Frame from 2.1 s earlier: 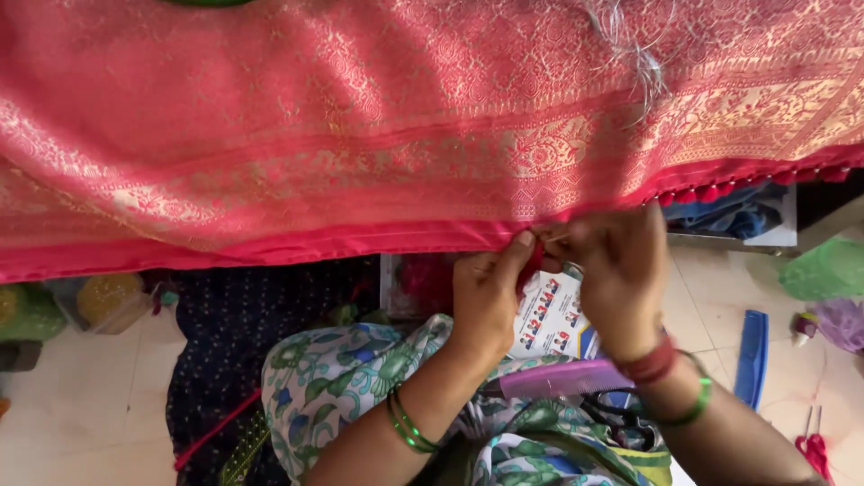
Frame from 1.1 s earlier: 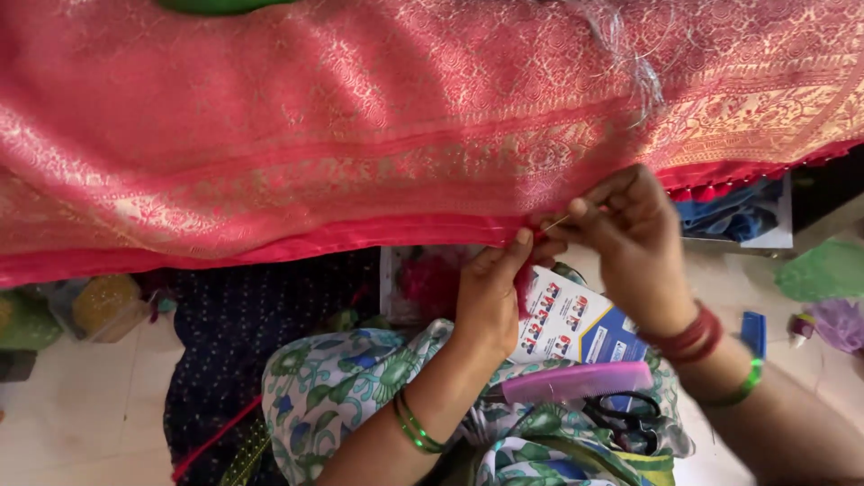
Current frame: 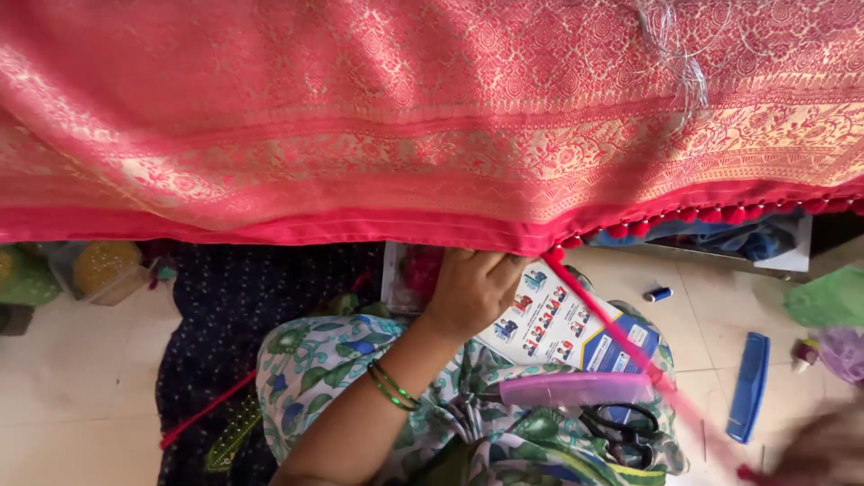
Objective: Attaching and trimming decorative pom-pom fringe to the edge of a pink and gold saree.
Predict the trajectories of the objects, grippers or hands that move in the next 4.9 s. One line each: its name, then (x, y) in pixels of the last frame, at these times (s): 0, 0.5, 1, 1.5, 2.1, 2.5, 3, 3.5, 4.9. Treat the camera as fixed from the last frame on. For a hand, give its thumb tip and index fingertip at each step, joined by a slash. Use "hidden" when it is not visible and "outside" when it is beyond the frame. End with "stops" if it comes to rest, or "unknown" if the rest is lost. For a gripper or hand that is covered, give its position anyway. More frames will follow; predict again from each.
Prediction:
pink plastic comb: (576, 390) (576, 390) (576, 390) (576, 390) (576, 390) (546, 381) (656, 280) (660, 248) (513, 362)
red thread bundle with needle: (635, 354) (502, 295) (511, 281) (526, 279) (526, 270) (501, 254) (519, 249) (514, 288) (527, 242)
left hand: (522, 263)/(537, 237) (511, 253)/(523, 262) (503, 238)/(509, 239) (526, 249)/(526, 251) (528, 228)/(535, 237) (528, 208)/(540, 205) (533, 211)/(538, 213) (528, 215)/(534, 213) (528, 247)/(542, 253)
right hand: (757, 452)/(744, 442) (522, 312)/(514, 286) (527, 245)/(510, 252) (549, 229)/(533, 219) (548, 292)/(551, 274) (560, 395)/(548, 355) (607, 287)/(566, 260) (587, 248)/(550, 236) (548, 331)/(543, 309)

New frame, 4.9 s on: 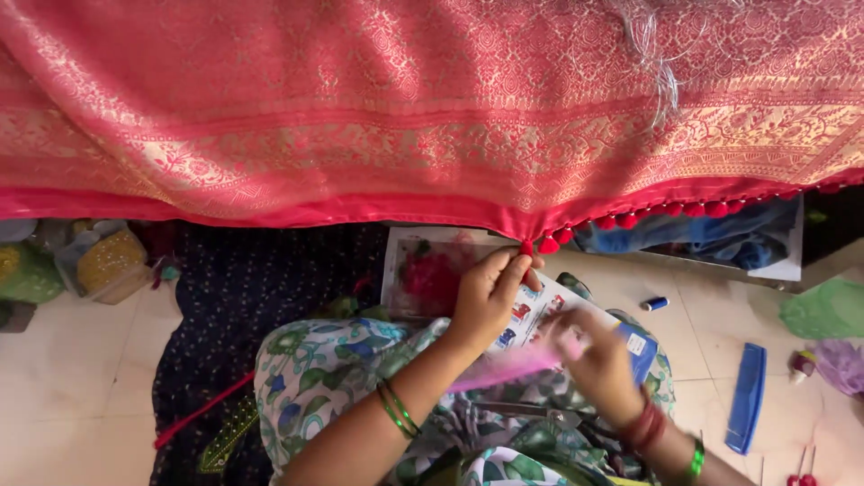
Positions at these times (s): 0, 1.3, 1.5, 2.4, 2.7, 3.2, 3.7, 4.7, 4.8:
red thread bundle with needle: (525, 254) (530, 301) (529, 310) (517, 276) (532, 280) (514, 283) (509, 279) (519, 260) (521, 259)
left hand: (526, 259)/(539, 265) (533, 264)/(532, 264) (534, 269)/(536, 281) (530, 256)/(527, 248) (533, 259)/(539, 265) (508, 239)/(513, 241) (503, 239)/(510, 239) (516, 237)/(527, 244) (517, 233)/(531, 241)
right hand: (544, 339)/(540, 318) (546, 268)/(527, 277) (541, 276)/(520, 293) (689, 200)/(679, 207) (570, 304)/(557, 294) (799, 305)/(773, 308) outside (535, 324)/(530, 269) (538, 325)/(541, 270)

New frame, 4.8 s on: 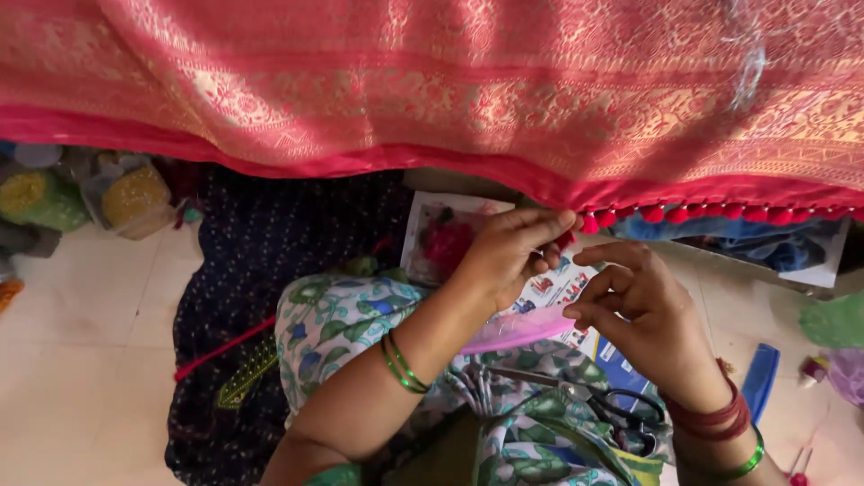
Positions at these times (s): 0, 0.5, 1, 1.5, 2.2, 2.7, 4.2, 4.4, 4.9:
red thread bundle with needle: (562, 243) (539, 262) (520, 261) hidden hidden hidden hidden hidden (548, 255)
left hand: (561, 215)/(574, 225) (567, 218)/(569, 229) (563, 234)/(558, 235) (547, 225)/(546, 208) (548, 236)/(548, 232) (544, 234)/(545, 221) (559, 248)/(551, 238) (563, 245)/(548, 240) (543, 244)/(534, 238)
right hand: (575, 313)/(585, 256) (573, 285)/(579, 266) (580, 210)/(564, 198) (559, 200)/(550, 194) (601, 261)/(584, 246) (555, 217)/(547, 204) (581, 242)/(574, 241) (577, 240)/(569, 240) (571, 251)/(570, 251)

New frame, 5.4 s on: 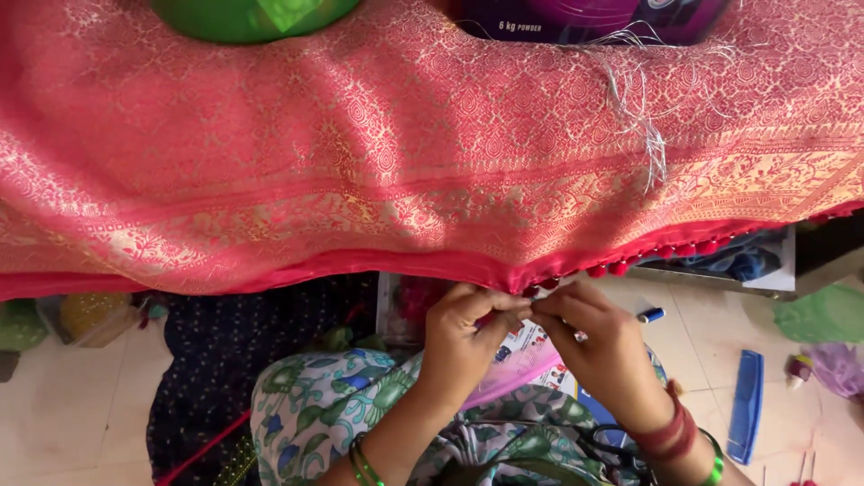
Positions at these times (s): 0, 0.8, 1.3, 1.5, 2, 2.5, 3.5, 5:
red thread bundle with needle: hidden hidden (526, 302) (523, 302) (514, 305) (500, 312) hidden (513, 325)
left hand: (524, 315)/(521, 303) (502, 310)/(498, 299) (515, 327)/(519, 320) (526, 326)/(524, 317) (493, 299)/(510, 271) (492, 280)/(489, 283) (505, 299)/(505, 294) (493, 286)/(488, 290)
right hand: (542, 316)/(541, 306) (529, 307)/(517, 290) (550, 281)/(542, 277) (548, 289)/(548, 283) (546, 297)/(544, 290) (550, 296)/(520, 285) (526, 296)/(521, 273) (555, 305)/(555, 306)

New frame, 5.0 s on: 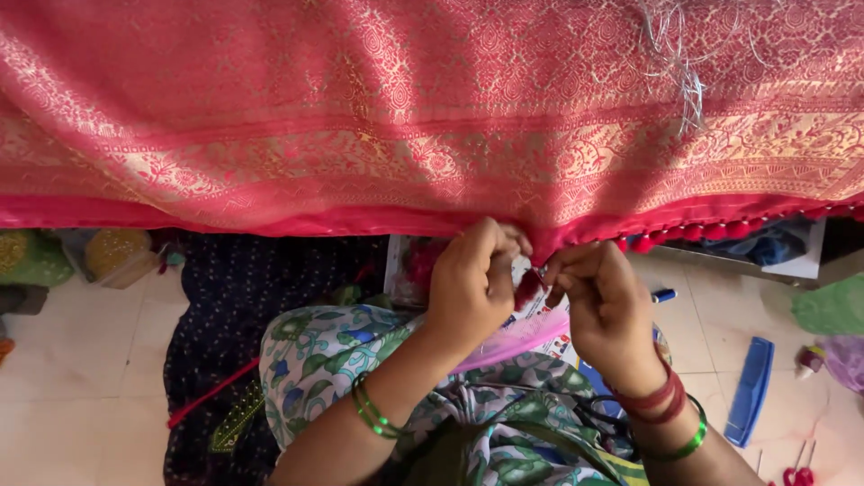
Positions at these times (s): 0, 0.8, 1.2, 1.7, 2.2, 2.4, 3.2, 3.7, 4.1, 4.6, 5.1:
black-handled scissors: (594, 408) (570, 399) (621, 432) (656, 388) (623, 319) (650, 323) (634, 258) (615, 259) (600, 333) (554, 404) (554, 404)
red thread bundle with needle: (527, 288) (502, 282) (547, 287) (518, 282) (497, 286) (497, 253) (513, 267) (511, 265) (447, 336) (388, 381) (388, 301)
left hand: (509, 247)/(504, 250) (506, 243)/(502, 232) (525, 233)/(519, 234) (517, 225)/(511, 219) (501, 234)/(493, 237) (499, 209)/(493, 205) (524, 236)/(533, 234) (523, 236)/(532, 237) (456, 311)/(466, 316) (392, 413)/(403, 414) (347, 306)/(357, 299)
right hand: (570, 271)/(572, 271) (591, 413)/(586, 398) (670, 485)/(655, 449) (692, 460)/(673, 446) (645, 370)/(659, 369) (666, 374)/(681, 366) (658, 321)/(688, 276) (632, 315)/(667, 279) (650, 373)/(653, 345) (529, 333)/(511, 325) (499, 252)/(484, 243)

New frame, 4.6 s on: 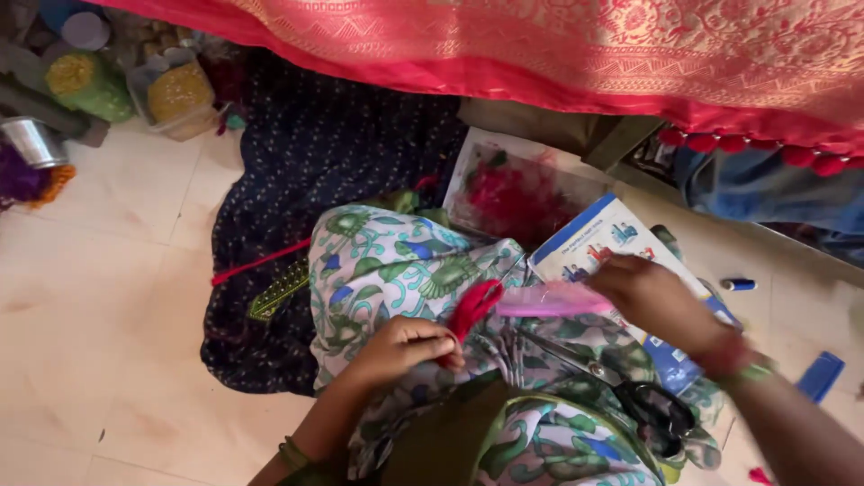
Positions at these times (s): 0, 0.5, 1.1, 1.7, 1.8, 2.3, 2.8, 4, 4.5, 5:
black-handled scissors: (610, 379) (610, 379) (610, 379) (610, 379) (610, 379) (610, 379) (610, 379) (729, 426) (842, 301) (825, 312)
red thread bundle with needle: (470, 311) (507, 223) (843, 310) (840, 317) (859, 314) (856, 325) (853, 335) (736, 328) stops
left hand: (448, 345)/(457, 349) (436, 225)/(445, 220) (668, 147)/(678, 160) (704, 188)/(708, 187) (707, 183)/(709, 183) (670, 157)/(675, 163) (680, 174)/(659, 195) (712, 161)/(706, 161) (712, 189)/(710, 168) (710, 184)/(708, 161)
right hand: (605, 303)/(588, 290) (602, 209)/(589, 195) outside outside outside (666, 258)/(670, 244) outside (749, 474)/(736, 459) outside (852, 397)/outside

